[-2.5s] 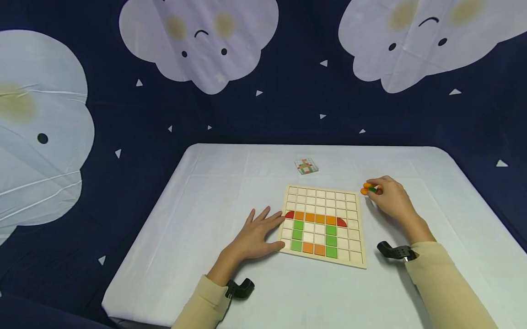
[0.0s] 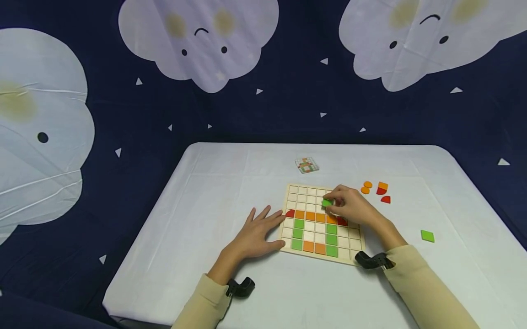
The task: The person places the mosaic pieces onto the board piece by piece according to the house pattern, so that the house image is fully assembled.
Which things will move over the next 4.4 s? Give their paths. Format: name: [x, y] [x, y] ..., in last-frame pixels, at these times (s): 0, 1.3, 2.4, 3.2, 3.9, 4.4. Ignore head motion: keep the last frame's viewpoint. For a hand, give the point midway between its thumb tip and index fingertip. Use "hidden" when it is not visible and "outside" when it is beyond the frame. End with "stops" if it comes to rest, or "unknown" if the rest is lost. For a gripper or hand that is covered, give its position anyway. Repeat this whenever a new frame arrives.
green square tile: [427, 236] [427, 236] hidden [427, 235] [418, 230] [395, 220]
right hand: [326, 204] [330, 205] [388, 218] [426, 235] [417, 230] [396, 221]

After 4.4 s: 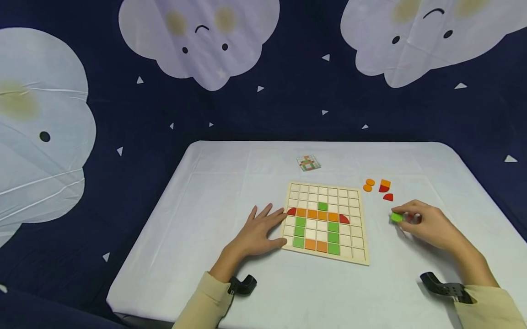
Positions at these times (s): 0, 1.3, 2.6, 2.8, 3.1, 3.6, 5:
green square tile: [397, 218] [342, 202] [315, 202] [314, 203] stops
right hand: [398, 219] [342, 201] [315, 202] [313, 203] [312, 204] [314, 203] [392, 199]

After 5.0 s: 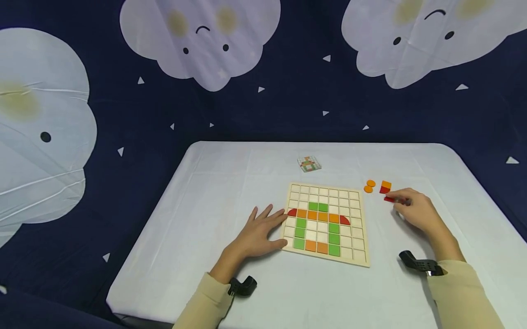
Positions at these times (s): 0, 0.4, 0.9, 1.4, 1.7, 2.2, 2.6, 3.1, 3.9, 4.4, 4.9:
red quarter-circle tile: [390, 198] [390, 198] [388, 202] [386, 201] [374, 201] [357, 202] [345, 203] [335, 207] stops
right hand: [393, 200] [396, 199] [392, 202] [386, 203] [374, 202] [356, 204] [344, 204] [334, 208] [347, 198] [379, 188] [386, 191]

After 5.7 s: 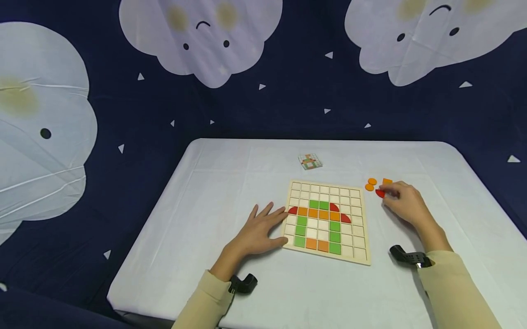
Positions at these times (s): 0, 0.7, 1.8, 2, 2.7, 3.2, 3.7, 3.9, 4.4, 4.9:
red quarter-circle tile: [380, 193] [377, 195] [348, 194] [340, 195] [321, 196] [308, 199] [304, 203] stops
right hand: [385, 193] [380, 195] [348, 195] [341, 194] [321, 196] [307, 200] [303, 203] [303, 204] [307, 201] [333, 190]

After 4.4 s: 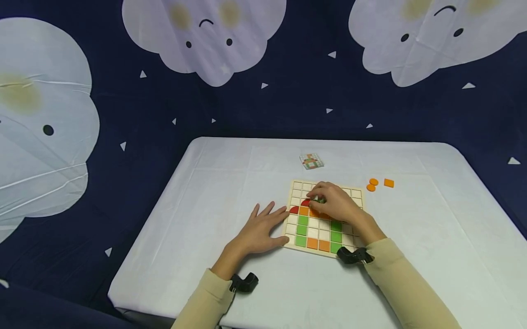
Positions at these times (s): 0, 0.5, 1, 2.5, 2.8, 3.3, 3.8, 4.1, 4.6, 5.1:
orange square tile: [389, 183] [389, 183] hidden [389, 185] [387, 186] [373, 187] [355, 190] [345, 193] [333, 194] [326, 198]
right hand: [309, 201] [334, 190] [364, 183] [392, 183] [390, 184] [377, 187] [357, 188] [346, 191] [333, 193] [326, 197]

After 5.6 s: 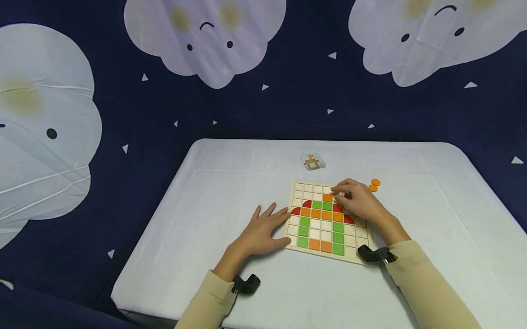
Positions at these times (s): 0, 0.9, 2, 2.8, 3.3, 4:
orange round tile: [373, 188] [373, 188] [371, 189] [369, 187] [353, 184] [334, 186]
right hand: [334, 194] [368, 186] [371, 188] [369, 186] [352, 183] [332, 186]

